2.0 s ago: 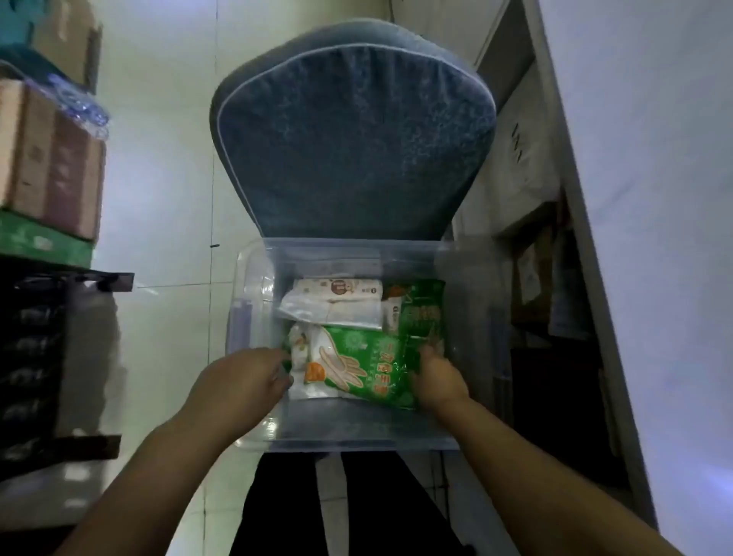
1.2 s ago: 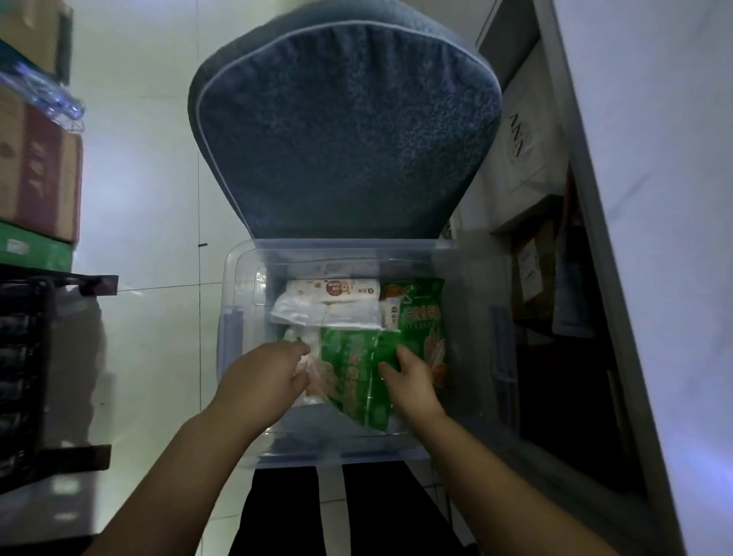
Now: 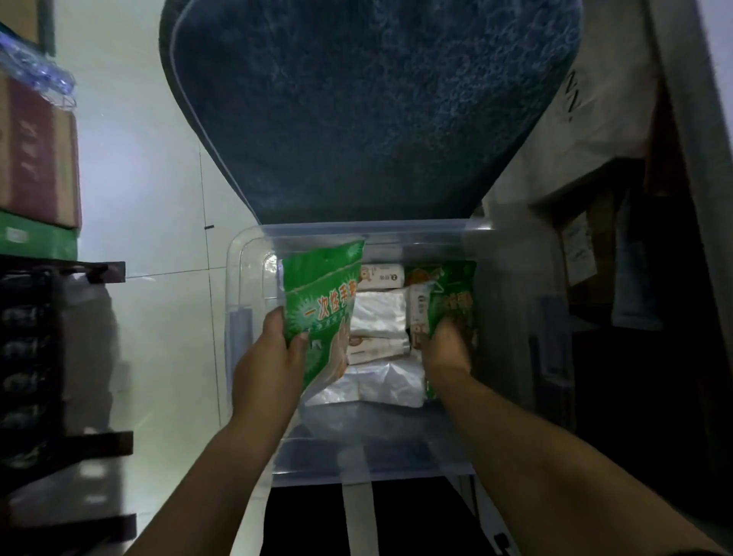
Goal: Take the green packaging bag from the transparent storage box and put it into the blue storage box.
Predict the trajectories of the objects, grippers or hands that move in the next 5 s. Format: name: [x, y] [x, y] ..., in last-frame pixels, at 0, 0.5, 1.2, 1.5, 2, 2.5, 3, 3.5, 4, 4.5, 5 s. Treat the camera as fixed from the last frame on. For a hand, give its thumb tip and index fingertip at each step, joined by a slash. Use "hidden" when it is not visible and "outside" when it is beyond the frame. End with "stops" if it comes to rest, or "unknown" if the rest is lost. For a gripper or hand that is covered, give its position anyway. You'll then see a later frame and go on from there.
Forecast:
green disposable glove packet: [321, 321] [327, 326] outside outside hidden hidden hidden hidden hidden hidden outside
green disposable glove packet: [451, 321] [423, 348] hidden hidden hidden hidden hidden hidden hidden hidden hidden
left hand: [299, 331]/[292, 312] [304, 327]/[297, 324] outside unknown
right hand: [428, 328]/[442, 322] [416, 354]/[426, 323] outside outside unknown

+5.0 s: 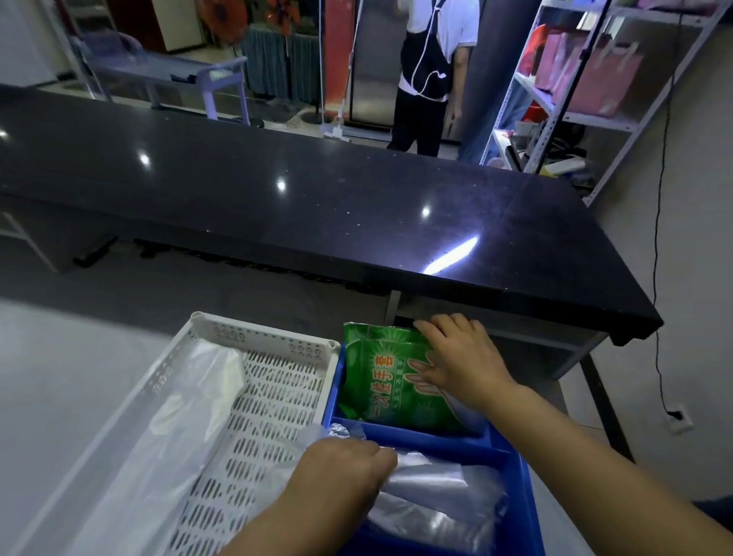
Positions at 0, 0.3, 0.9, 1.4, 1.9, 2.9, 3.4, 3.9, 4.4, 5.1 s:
green disposable glove packet: [410, 373] [414, 374] [421, 381] [420, 369] [422, 363] [427, 350] stops
green disposable glove packet: [407, 382] [409, 385] [414, 389] [416, 383] [422, 382] stops
loose clear plastic gloves: [395, 470] [396, 468] [408, 474] [411, 442] [446, 388] [419, 405] [424, 419] [408, 412] [408, 419] [391, 419]
left hand: [351, 521]/[362, 490] [350, 520]/[363, 493] [354, 520]/[369, 495] [365, 470]/[375, 451] [434, 391]/[430, 362] [384, 425]/[398, 375] [389, 409]/[394, 404] [346, 421]/[365, 400] [353, 434]/[365, 424] [351, 406]/[361, 391]
right hand: [417, 371]/[416, 323] [420, 364]/[423, 333] [433, 359]/[440, 368] [442, 346]/[433, 329] [462, 374]/[475, 388] [457, 434]/[449, 419] [447, 416]/[445, 390] [451, 419]/[449, 408] [455, 436]/[450, 418] [450, 440]/[441, 427]

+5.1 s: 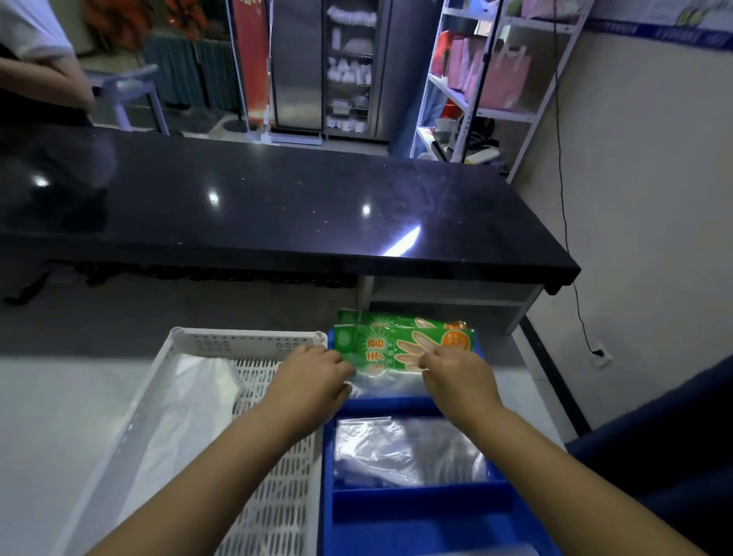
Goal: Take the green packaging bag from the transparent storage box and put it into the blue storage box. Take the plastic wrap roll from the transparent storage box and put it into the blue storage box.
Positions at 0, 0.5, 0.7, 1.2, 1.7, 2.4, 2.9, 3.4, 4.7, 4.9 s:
loose clear plastic gloves: [389, 384] [407, 386] stops
left hand: [354, 379]/[360, 366] outside/[166, 530] outside unknown
right hand: [440, 392]/[431, 382] [326, 463]/[331, 468] outside outside outside outside outside outside outside outside

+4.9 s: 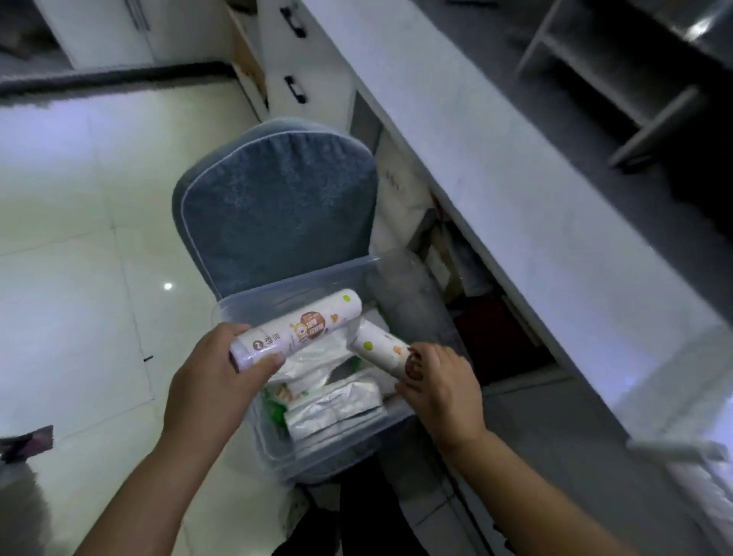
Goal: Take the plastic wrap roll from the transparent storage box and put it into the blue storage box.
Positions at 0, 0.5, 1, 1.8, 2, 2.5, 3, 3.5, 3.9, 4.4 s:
labelled plastic wrap roll: [297, 329] [657, 396] outside hidden hidden hidden outside outside outside outside
labelled plastic wrap roll: [401, 358] [714, 491] outside outside outside outside stops
left hand: [279, 354]/[256, 333] [555, 387]/[562, 371] outside outside outside outside outside outside outside outside
right hand: [396, 396]/[409, 357] [685, 532]/outside outside outside outside outside unknown

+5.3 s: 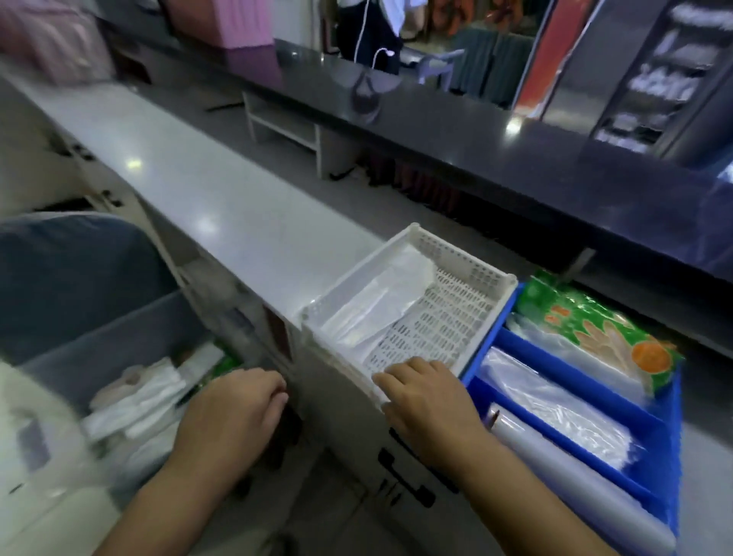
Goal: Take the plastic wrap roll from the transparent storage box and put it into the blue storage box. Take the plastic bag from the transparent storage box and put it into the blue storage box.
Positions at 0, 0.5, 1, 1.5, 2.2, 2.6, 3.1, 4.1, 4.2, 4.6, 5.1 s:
rubber-banded bundle of plastic bags: [135, 401] [135, 401] [135, 401] [135, 401] [129, 397] [124, 388] [66, 371] outside outside outside [21, 315]
rubber-banded bundle of plastic bags: hidden [167, 430] [167, 430] [167, 430] [167, 430] [167, 430] [167, 430] [162, 431] [162, 424] [106, 345] [25, 303]
left hand: [277, 405]/[277, 404] [14, 412]/[21, 417] outside outside [56, 419]/[51, 414] [57, 400]/[64, 404] [38, 356]/[45, 358] outside outside outside outside
right hand: [389, 405]/[378, 386] [190, 401]/[193, 392] [89, 389]/[92, 378] [119, 378]/[121, 382] [156, 401]/[134, 392] [128, 379]/[123, 386] [86, 363]/[59, 364] [154, 415]/[157, 417] [153, 408]/[159, 412] [105, 330]/[113, 333] [25, 289]/[19, 286]

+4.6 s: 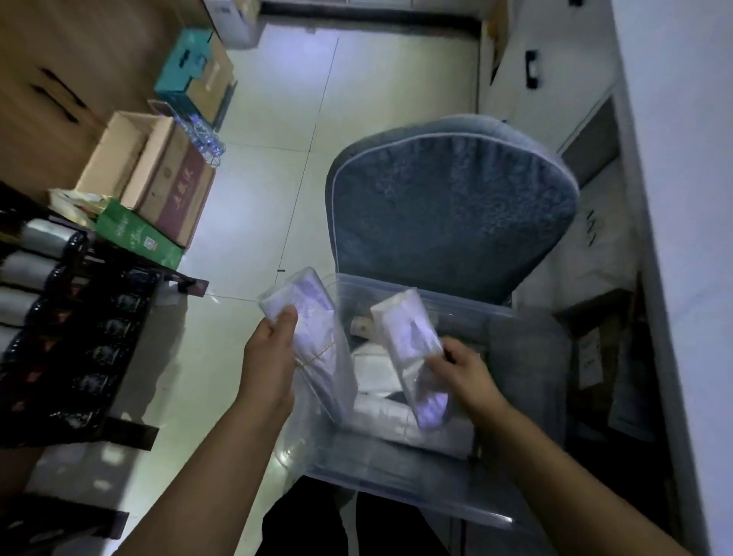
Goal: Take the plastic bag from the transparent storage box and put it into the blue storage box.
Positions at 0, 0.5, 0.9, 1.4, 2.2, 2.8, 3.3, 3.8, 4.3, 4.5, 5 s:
rubber-banded bundle of plastic bags: [315, 344] [387, 355] [356, 393] [480, 538] hidden hidden hidden hidden hidden hidden hidden
rubber-banded bundle of plastic bags: [412, 358] [402, 354] [364, 407] outside hidden hidden hidden hidden hidden hidden hidden
left hand: [289, 305]/[297, 303] [339, 255]/[375, 283] [354, 304]/[370, 310] [533, 435]/[539, 479] unknown
right hand: [428, 358]/[431, 366] [420, 339]/[422, 350] [386, 390]/[390, 414] outside unknown

